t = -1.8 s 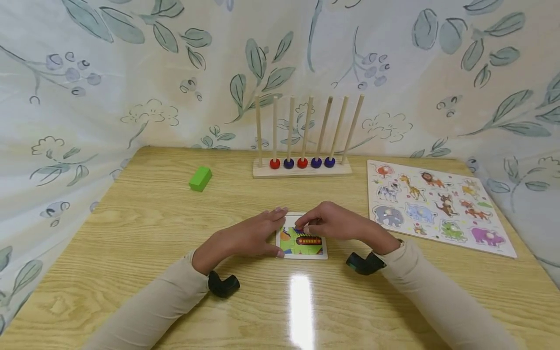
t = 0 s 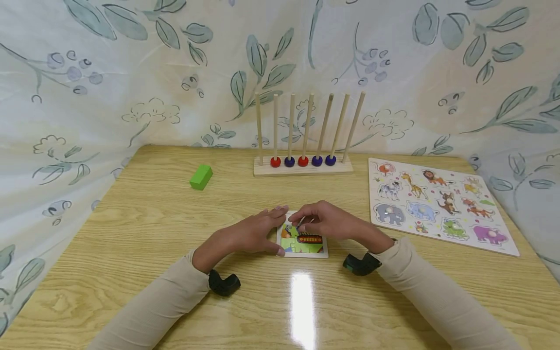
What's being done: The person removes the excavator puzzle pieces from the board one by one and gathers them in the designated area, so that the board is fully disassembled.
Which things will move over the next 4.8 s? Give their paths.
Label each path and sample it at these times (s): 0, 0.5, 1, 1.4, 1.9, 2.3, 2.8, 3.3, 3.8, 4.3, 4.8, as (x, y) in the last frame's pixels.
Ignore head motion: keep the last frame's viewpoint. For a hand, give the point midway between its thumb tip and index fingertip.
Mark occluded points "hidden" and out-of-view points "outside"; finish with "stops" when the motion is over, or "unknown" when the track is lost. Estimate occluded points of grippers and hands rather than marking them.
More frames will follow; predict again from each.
green and orange puzzle piece: (289, 231) (289, 231) (290, 232) (291, 232) (290, 234) (293, 230) (307, 225) (324, 224) (332, 235) (338, 242) (339, 246)
right hand: (296, 226) (292, 229) (292, 230) (292, 229) (291, 232) (296, 226) (311, 218) (328, 217) (336, 228) (340, 237) (342, 242)

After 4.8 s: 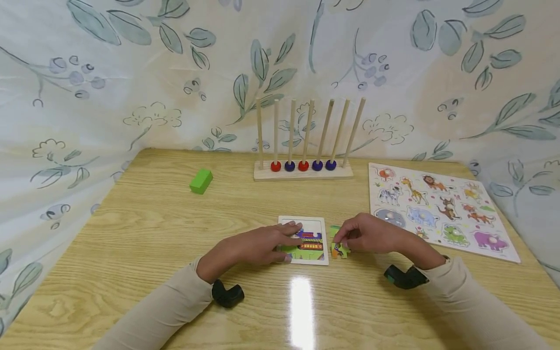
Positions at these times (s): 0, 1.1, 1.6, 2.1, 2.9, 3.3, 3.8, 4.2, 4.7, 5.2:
right hand: (342, 246) (344, 246) (331, 242) (317, 236) (310, 235) (309, 234) (309, 231) (307, 228) (306, 235) (310, 232)

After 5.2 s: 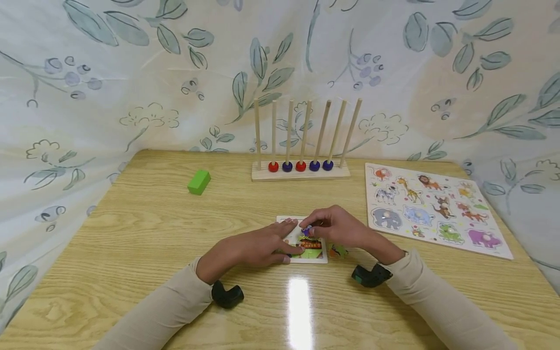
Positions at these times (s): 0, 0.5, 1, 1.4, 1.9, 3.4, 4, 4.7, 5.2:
blue and purple puzzle piece: (307, 236) (312, 237) (323, 238) (333, 240) (344, 244) (357, 252) stops
right hand: (308, 230) (316, 227) (324, 229) (334, 230) (345, 237) (357, 242) (358, 243) (343, 239) (329, 236)

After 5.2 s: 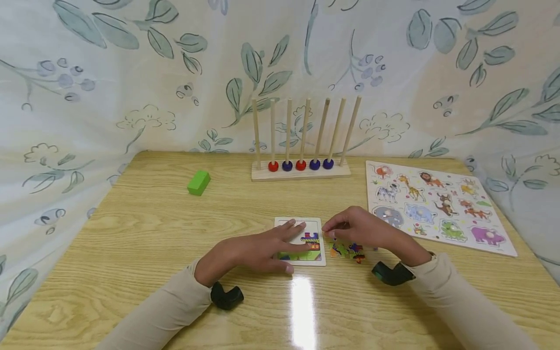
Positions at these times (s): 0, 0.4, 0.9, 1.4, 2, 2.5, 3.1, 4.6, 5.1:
purple and red puzzle piece: (312, 237) (312, 237) (312, 237) (312, 237) (312, 238) (312, 239) (313, 240) (351, 242) (368, 245)
right hand: (329, 234) (326, 233) (320, 231) (319, 233) (319, 235) (317, 235) (316, 238) (355, 240) (371, 241)

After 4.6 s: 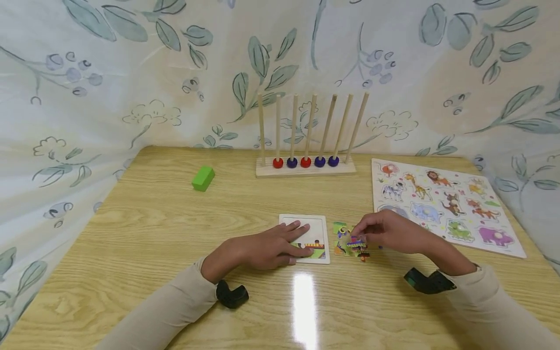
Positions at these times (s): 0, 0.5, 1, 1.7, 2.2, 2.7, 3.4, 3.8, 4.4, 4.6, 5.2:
purple and red puzzle piece: (355, 241) (373, 244) (379, 250) (382, 253) (382, 257) (382, 257) (382, 257) hidden hidden hidden hidden
right hand: (359, 239) (375, 240) (383, 247) (390, 246) (381, 242) (357, 238) (325, 241) (314, 242) (302, 243) (299, 245) (296, 244)

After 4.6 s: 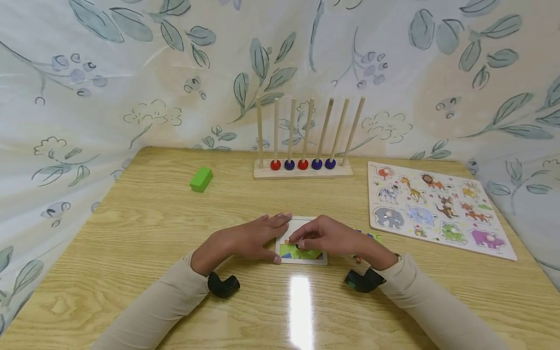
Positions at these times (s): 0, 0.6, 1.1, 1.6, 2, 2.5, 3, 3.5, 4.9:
green puzzle piece with blue corner: (287, 251) (287, 251) (287, 251) (287, 251) (288, 248) (286, 251) (294, 249) (306, 251) (338, 267)
right hand: (296, 244) (294, 242) (294, 242) (293, 242) (290, 243) (288, 247) (299, 241) (310, 244) (341, 261)

